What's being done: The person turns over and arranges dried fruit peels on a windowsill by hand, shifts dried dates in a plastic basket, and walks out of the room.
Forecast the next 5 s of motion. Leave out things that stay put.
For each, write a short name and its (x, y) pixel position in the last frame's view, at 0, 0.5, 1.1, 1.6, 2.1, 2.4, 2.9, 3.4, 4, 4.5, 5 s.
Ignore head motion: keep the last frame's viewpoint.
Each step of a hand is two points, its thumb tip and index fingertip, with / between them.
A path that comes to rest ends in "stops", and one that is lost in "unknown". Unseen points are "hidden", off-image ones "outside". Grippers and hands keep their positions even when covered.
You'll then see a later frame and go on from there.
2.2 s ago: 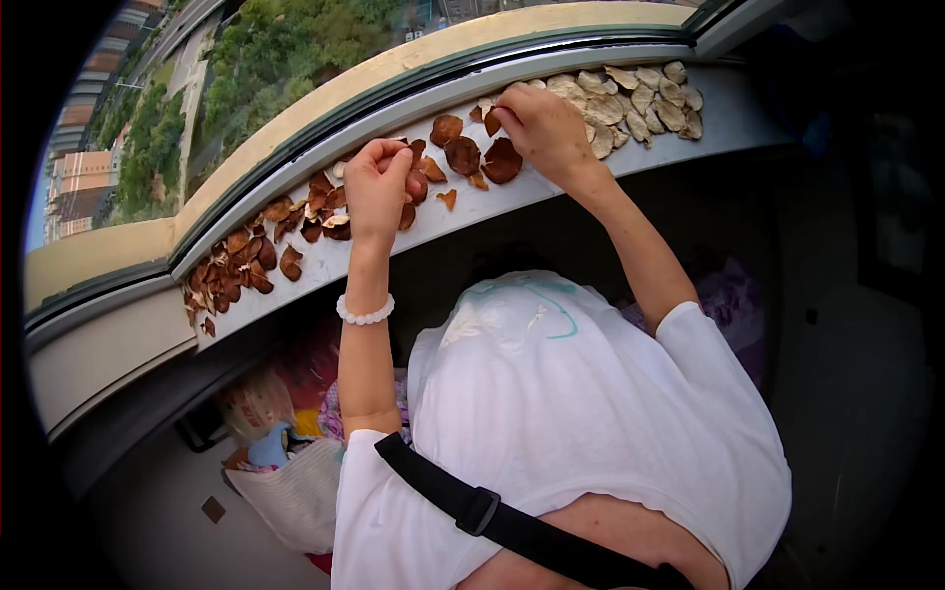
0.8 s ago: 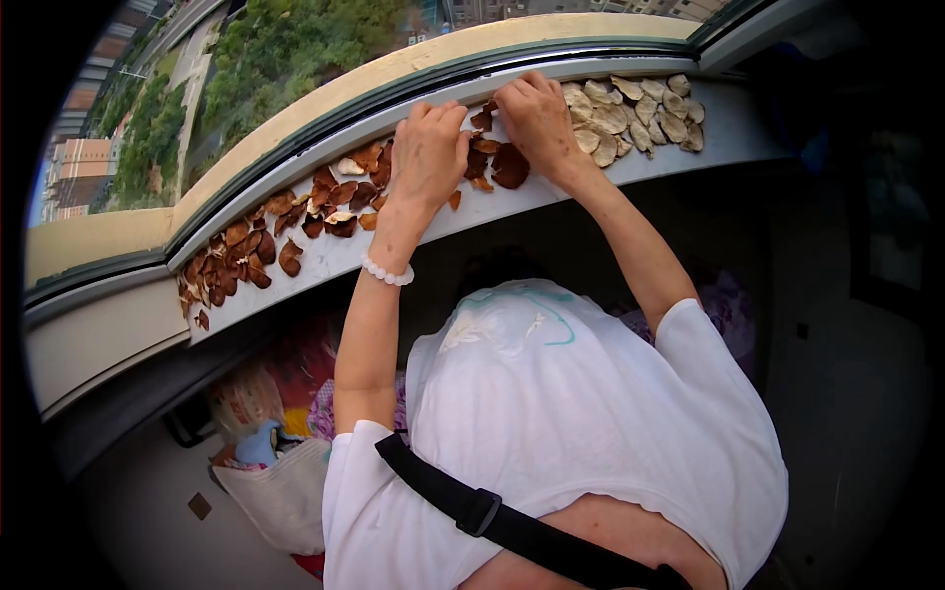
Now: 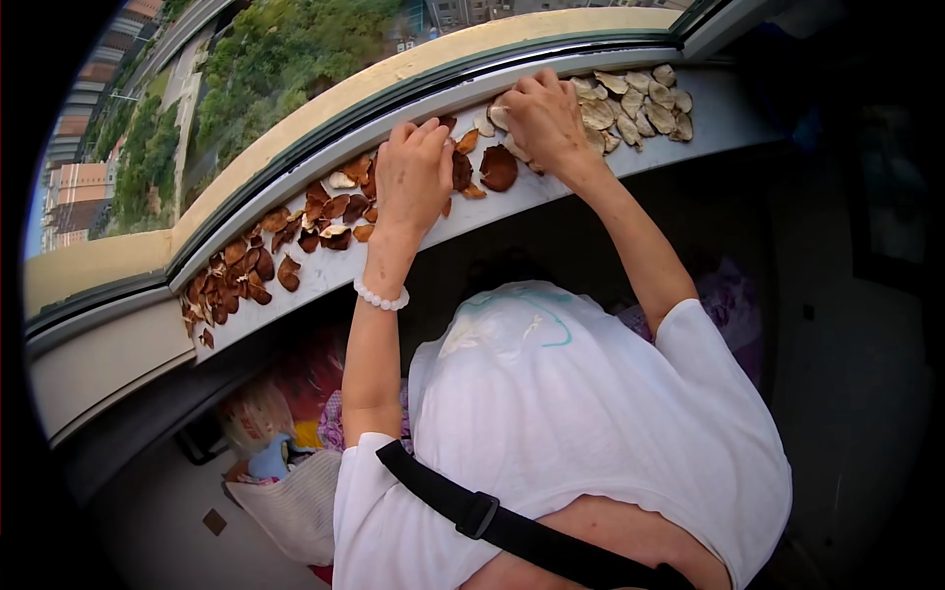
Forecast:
dark brown dried peel: (499, 114) (496, 114) (472, 140) stops
small curled dried peel: hidden hidden hidden hidden hidden (519, 140) (508, 133) (507, 145) (503, 158) stops
left hand: (449, 148)/(447, 132) (475, 187)/(473, 170) (496, 199)/(484, 163) (507, 200)/(484, 156) (510, 208)/(494, 161) (510, 214)/(502, 175) (498, 201)/(484, 177) (500, 204)/(485, 176) (498, 213)/(488, 186) (522, 365)/(553, 330) (814, 486)/(821, 458)
right hand: (509, 113)/(505, 103) (507, 103)/(503, 97) (488, 127)/(479, 120) (504, 118)/(506, 110) (489, 109)/(487, 98) (526, 114)/(528, 106) (512, 150)/(518, 130) (518, 173)/(505, 149) (538, 187)/(530, 161) (551, 158)/(547, 146) (557, 156)/(553, 151)

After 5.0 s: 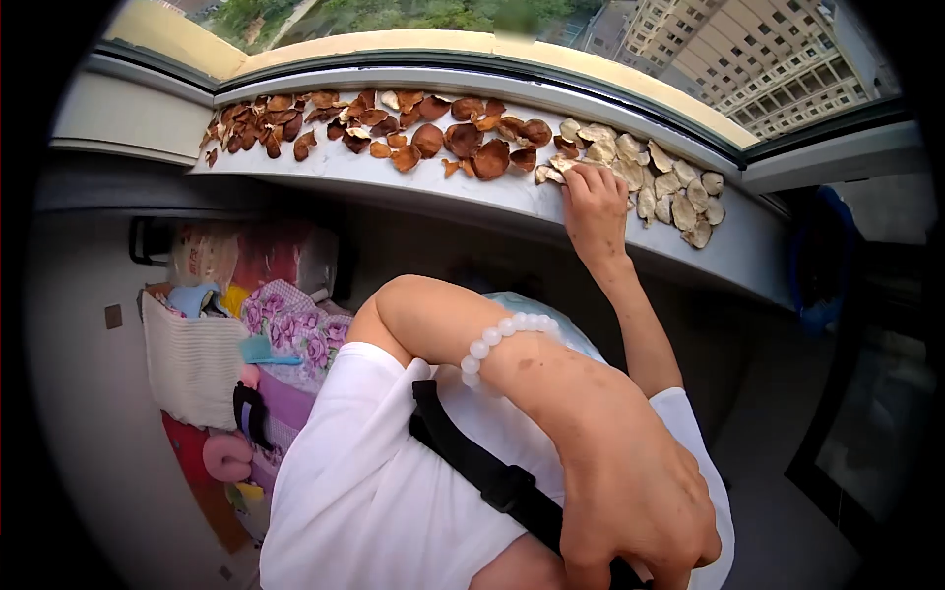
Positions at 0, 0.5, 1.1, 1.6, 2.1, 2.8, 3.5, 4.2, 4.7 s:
large dark dried peel: hidden hidden hidden hidden (564, 158) (558, 161) (552, 155) (549, 149) (549, 143)
left hand: outside (677, 588)/(692, 569) (683, 563)/(698, 559) (646, 521)/(667, 527) (590, 497)/(679, 478) (530, 209)/(538, 193) (551, 201)/(559, 175) (565, 208)/(568, 173) (568, 205)/(563, 173)
right hand: (569, 185)/(568, 179) (567, 182)/(564, 175) (563, 176)/(564, 170) (561, 172)/(563, 165) (574, 156)/(577, 149) (568, 172)/(572, 158) (581, 132)/(581, 125) (580, 145)/(571, 130) (603, 148)/(608, 134)

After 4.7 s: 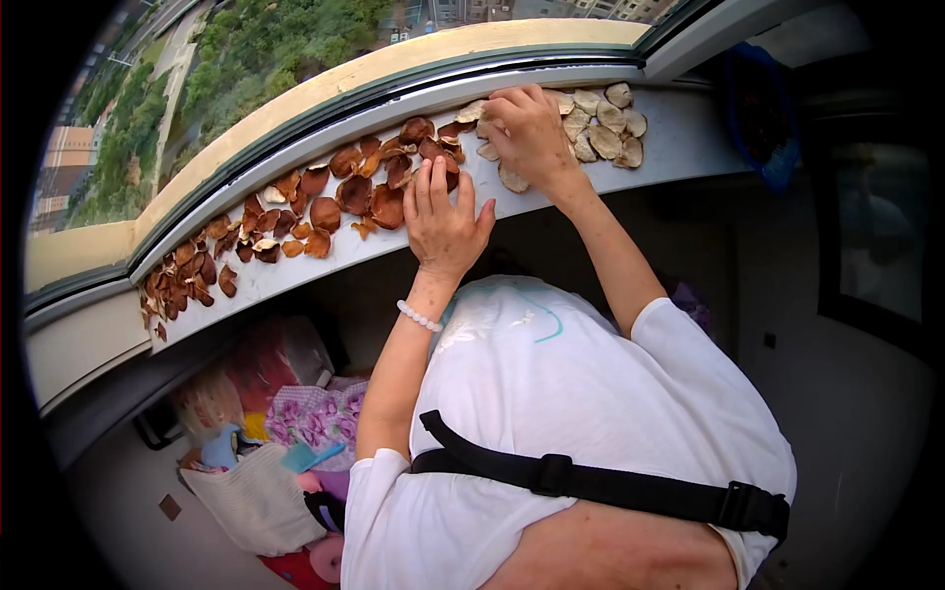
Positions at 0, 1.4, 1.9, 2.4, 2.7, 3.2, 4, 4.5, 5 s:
brown dried peel: (472, 111) (472, 111) (468, 112) (486, 129) stops
right hand: (492, 125)/(489, 109) (476, 162)/(478, 158) (482, 124)/(481, 112) (502, 137)/(498, 123) (494, 152)/(496, 142) (486, 161)/(492, 155) (521, 189)/(524, 167) (519, 191)/(512, 175) (535, 160)/(540, 141)

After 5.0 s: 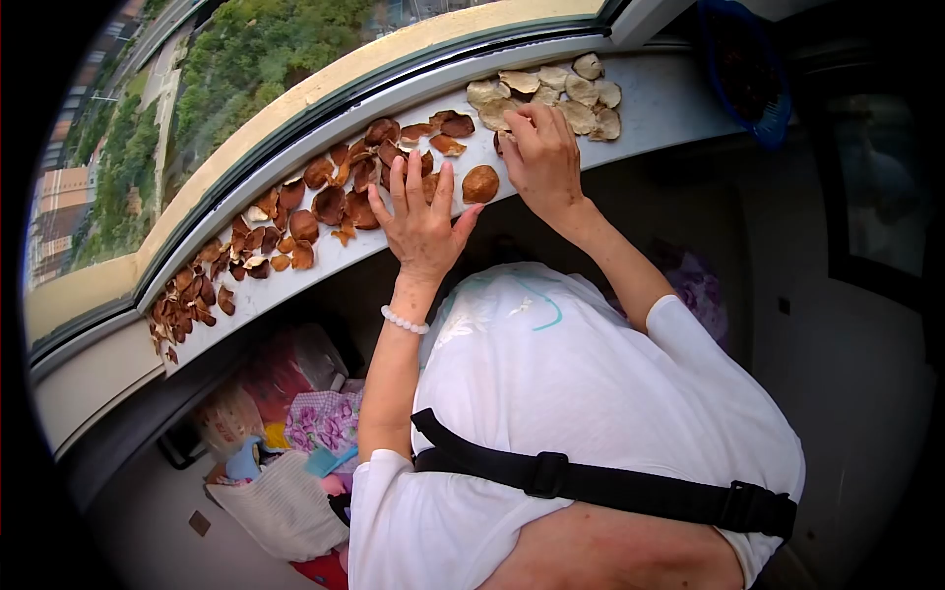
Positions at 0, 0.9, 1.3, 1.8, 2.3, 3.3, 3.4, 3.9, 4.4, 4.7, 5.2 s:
cupped dried peel, dark skin and pale inside: (588, 66) (588, 66) (588, 66) (588, 66) (588, 66) (599, 63) (603, 60) (615, 77) (615, 81) (615, 64) (610, 76)
smooth brown dried peel: (499, 115) (474, 145) (474, 134) stops
curled reddish dried peel: (487, 94) (487, 94) (487, 94) (474, 105) (478, 125) (479, 100) stops
left hand: (475, 201)/(448, 165) (474, 180)/(469, 159) (488, 181)/(474, 142) (499, 181)/(471, 136) unknown
right hand: (503, 145)/(504, 125) (494, 154)/(487, 138) (494, 103)/(499, 92) (487, 109)/(489, 100) (502, 135)/(498, 122) (585, 64)/(603, 56) (592, 64)/(612, 55) (638, 81)/(629, 62) (634, 87)/(629, 63) (625, 79)/(621, 69) (624, 101)/(627, 98)

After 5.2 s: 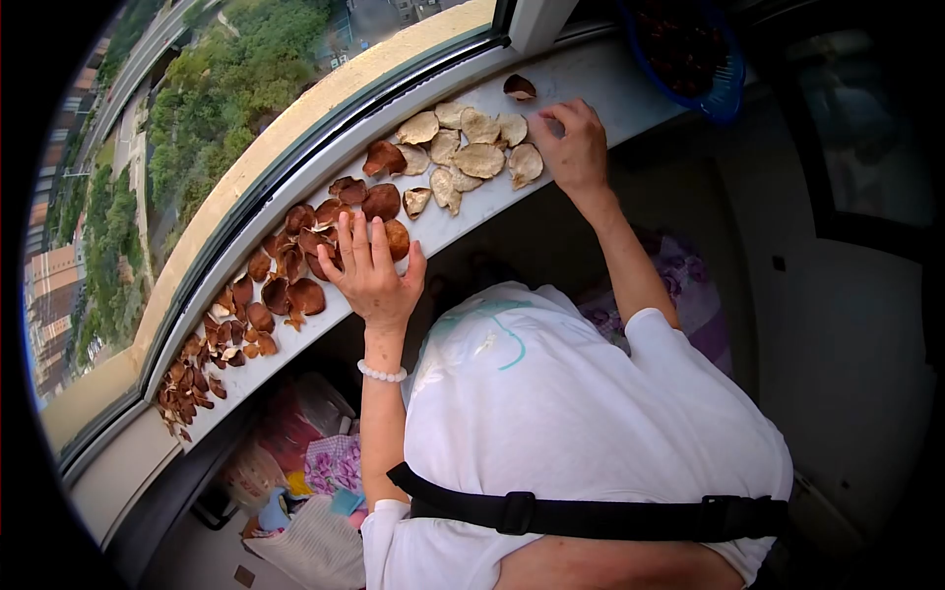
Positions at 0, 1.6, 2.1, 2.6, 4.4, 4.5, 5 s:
right hand: (538, 117)/(542, 112) (426, 131)/(418, 129) (415, 163)/(410, 161) (412, 177)/(408, 168) (407, 166)/(388, 148) (403, 169)/(385, 151) (404, 185)/(392, 172)

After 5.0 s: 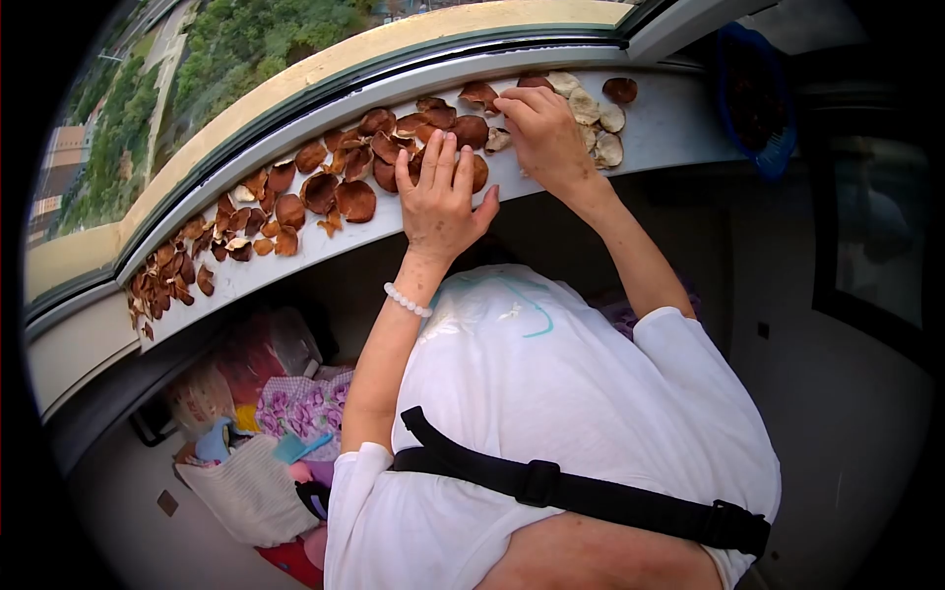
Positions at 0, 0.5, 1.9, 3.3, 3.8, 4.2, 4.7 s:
elongated dried peel: (529, 158) (529, 158) (529, 158) (534, 148) (546, 135) (533, 136) (533, 136)
left hand: (490, 186)/(467, 152) (484, 182)/(468, 148) (511, 145)/(509, 149) (485, 158)/(499, 134) (505, 176)/(507, 155) (508, 177)/(509, 151) (531, 180)/(537, 149)
right hand: (504, 126)/(499, 110) (507, 147)/(505, 135) (514, 137)/(515, 126) (534, 172)/(542, 149) (534, 160)/(547, 137) (549, 134)/(554, 130) (567, 128)/(573, 117)

